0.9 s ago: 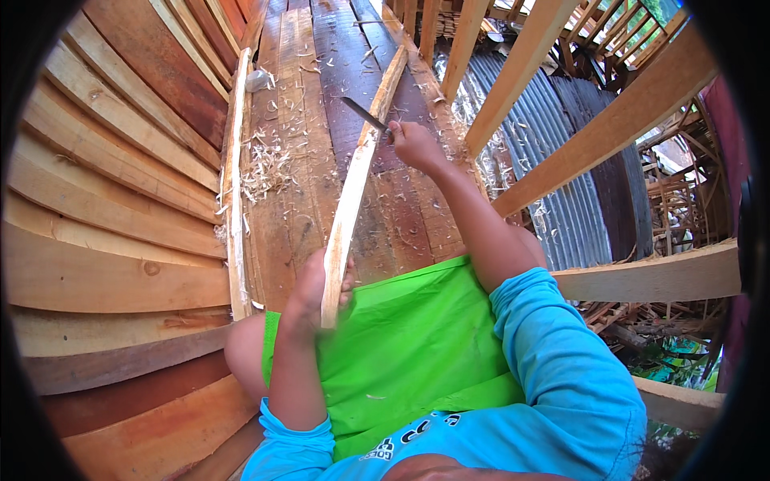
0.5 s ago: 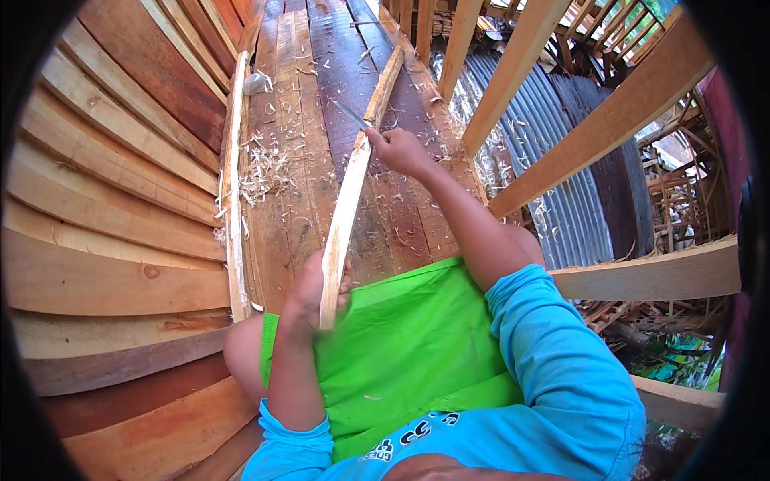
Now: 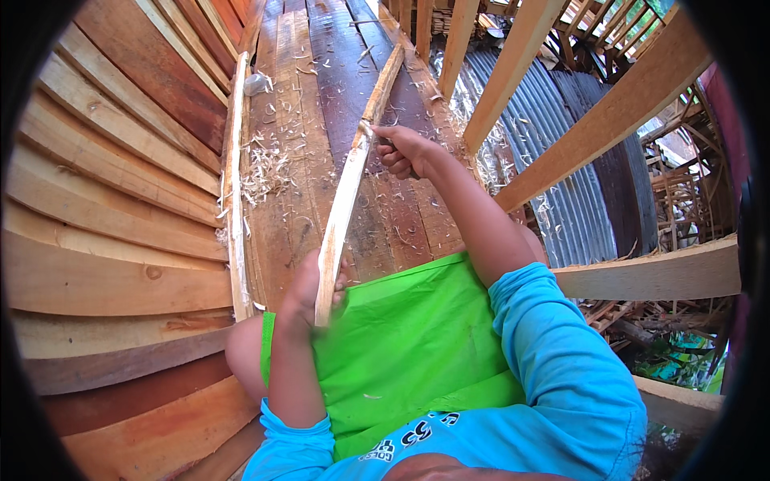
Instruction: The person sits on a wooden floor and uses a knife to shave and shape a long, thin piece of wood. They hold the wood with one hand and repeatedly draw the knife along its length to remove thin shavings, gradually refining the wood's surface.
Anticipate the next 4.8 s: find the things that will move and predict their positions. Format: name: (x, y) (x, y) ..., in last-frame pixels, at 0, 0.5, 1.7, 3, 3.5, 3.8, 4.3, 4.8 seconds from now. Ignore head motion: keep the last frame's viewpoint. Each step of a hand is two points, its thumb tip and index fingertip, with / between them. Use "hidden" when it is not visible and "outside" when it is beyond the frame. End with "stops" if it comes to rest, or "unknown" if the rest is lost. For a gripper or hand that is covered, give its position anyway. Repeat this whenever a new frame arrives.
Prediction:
knife with dark handle: (372, 131) (379, 94) (357, 130) (374, 132) (361, 149) (472, 75) (407, 143) (412, 145)
right hand: (374, 126)/(393, 145) (382, 103)/(391, 124) (360, 140)/(385, 162) (374, 127)/(399, 150) (370, 148)/(407, 164) (458, 93)/(465, 104) (426, 155)/(422, 148) (434, 154)/(433, 149)

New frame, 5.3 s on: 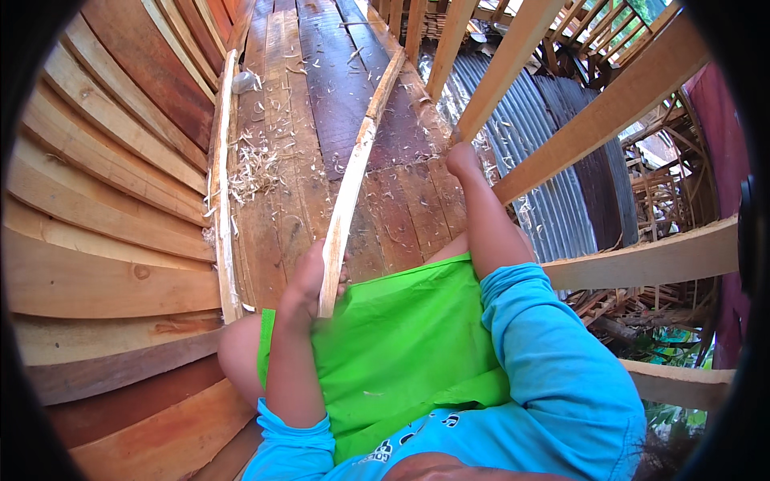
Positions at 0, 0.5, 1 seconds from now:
knife with dark handle: (403, 166) (404, 187) (439, 214)
right hand: (452, 159)/(456, 159) (431, 194)/(429, 194) (446, 201)/(440, 195)

